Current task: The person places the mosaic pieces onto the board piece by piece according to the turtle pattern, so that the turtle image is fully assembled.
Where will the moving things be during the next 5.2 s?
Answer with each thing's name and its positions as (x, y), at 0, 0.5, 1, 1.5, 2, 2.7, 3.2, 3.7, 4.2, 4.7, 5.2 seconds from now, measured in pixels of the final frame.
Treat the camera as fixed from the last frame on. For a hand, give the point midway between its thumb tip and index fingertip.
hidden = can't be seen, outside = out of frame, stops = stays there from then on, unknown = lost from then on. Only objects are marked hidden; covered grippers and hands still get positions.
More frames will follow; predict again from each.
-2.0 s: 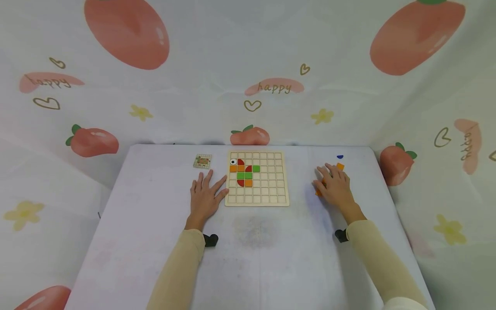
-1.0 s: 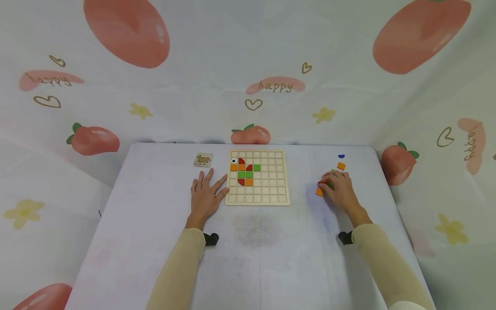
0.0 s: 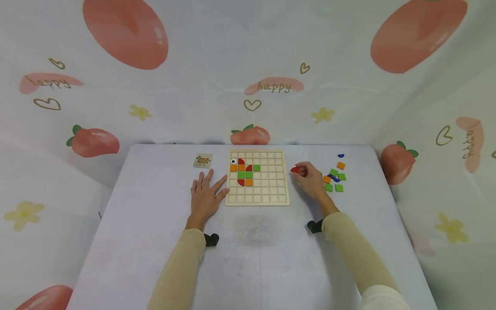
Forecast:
red quarter-circle tile: (295, 170) (280, 165) (273, 166) stops
orange square tile: (319, 192) (319, 192) (319, 192) (319, 192) (319, 192) (319, 192) (319, 192) (319, 192) (320, 190) (309, 183) (281, 174)
right hand: (293, 170) (275, 166) (269, 168) (270, 168) (270, 167) (280, 167) (301, 176) (315, 188) (321, 192) (309, 186) (281, 176)

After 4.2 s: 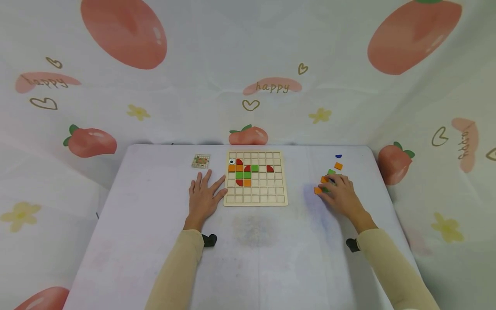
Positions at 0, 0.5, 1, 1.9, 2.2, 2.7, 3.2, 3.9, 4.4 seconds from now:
orange square tile: (318, 190) (307, 183) (279, 174) (262, 168) stops
right hand: (319, 193) (307, 186) (279, 176) (261, 169) (261, 168) (261, 169) (261, 168) (276, 169) (300, 169)

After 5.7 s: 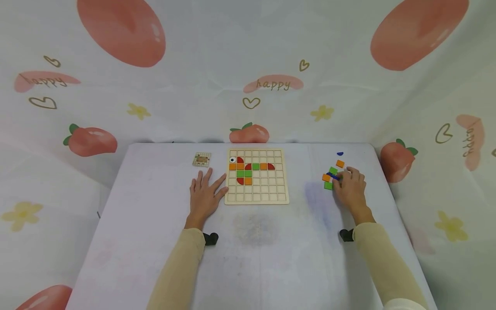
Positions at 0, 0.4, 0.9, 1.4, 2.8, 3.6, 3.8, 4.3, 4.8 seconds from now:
blue semicircle tile: (336, 177) (335, 177) (329, 173) (307, 172) (282, 172) stops
right hand: (337, 179) (335, 180) (328, 172) (302, 173) (277, 172) (279, 168) (281, 166) (296, 165) (321, 172)

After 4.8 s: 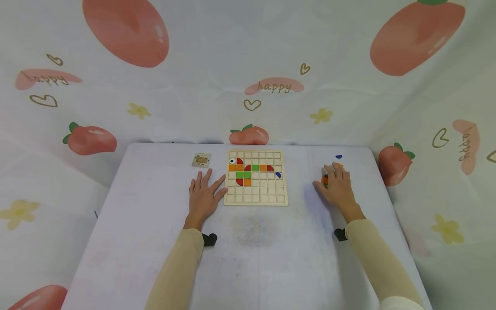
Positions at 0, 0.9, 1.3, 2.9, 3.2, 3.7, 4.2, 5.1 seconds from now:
orange square tile: (325, 180) (320, 181) (315, 181) (270, 174) stops
right hand: (320, 174) (321, 184) (314, 181) (267, 175) (269, 175) (276, 171) (293, 174) (322, 187)

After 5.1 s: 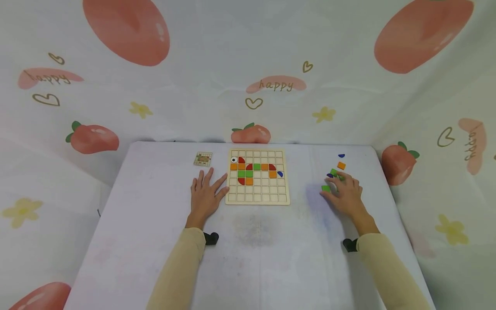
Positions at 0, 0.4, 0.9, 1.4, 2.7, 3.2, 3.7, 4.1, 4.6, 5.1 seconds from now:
green square tile: (325, 189) (325, 189) (311, 182) (288, 177) (265, 173) stops
right hand: (324, 187) (323, 190) (309, 184) (285, 178) (260, 175) (260, 175) (268, 167) (286, 167) (317, 166) (336, 171)

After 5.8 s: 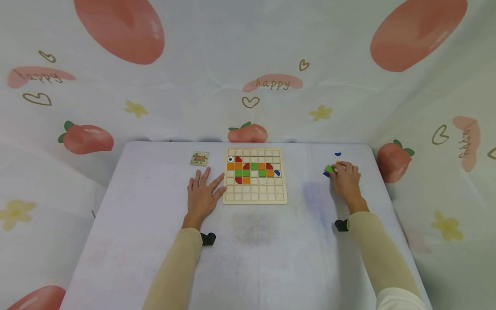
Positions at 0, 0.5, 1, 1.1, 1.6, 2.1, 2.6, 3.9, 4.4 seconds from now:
green square tile: (329, 169) (311, 168) (288, 173) (283, 175) (264, 180) stops
right hand: (332, 170) (314, 170) (288, 174) (283, 176) (265, 181) (262, 182) (265, 180) (324, 172) (327, 174)

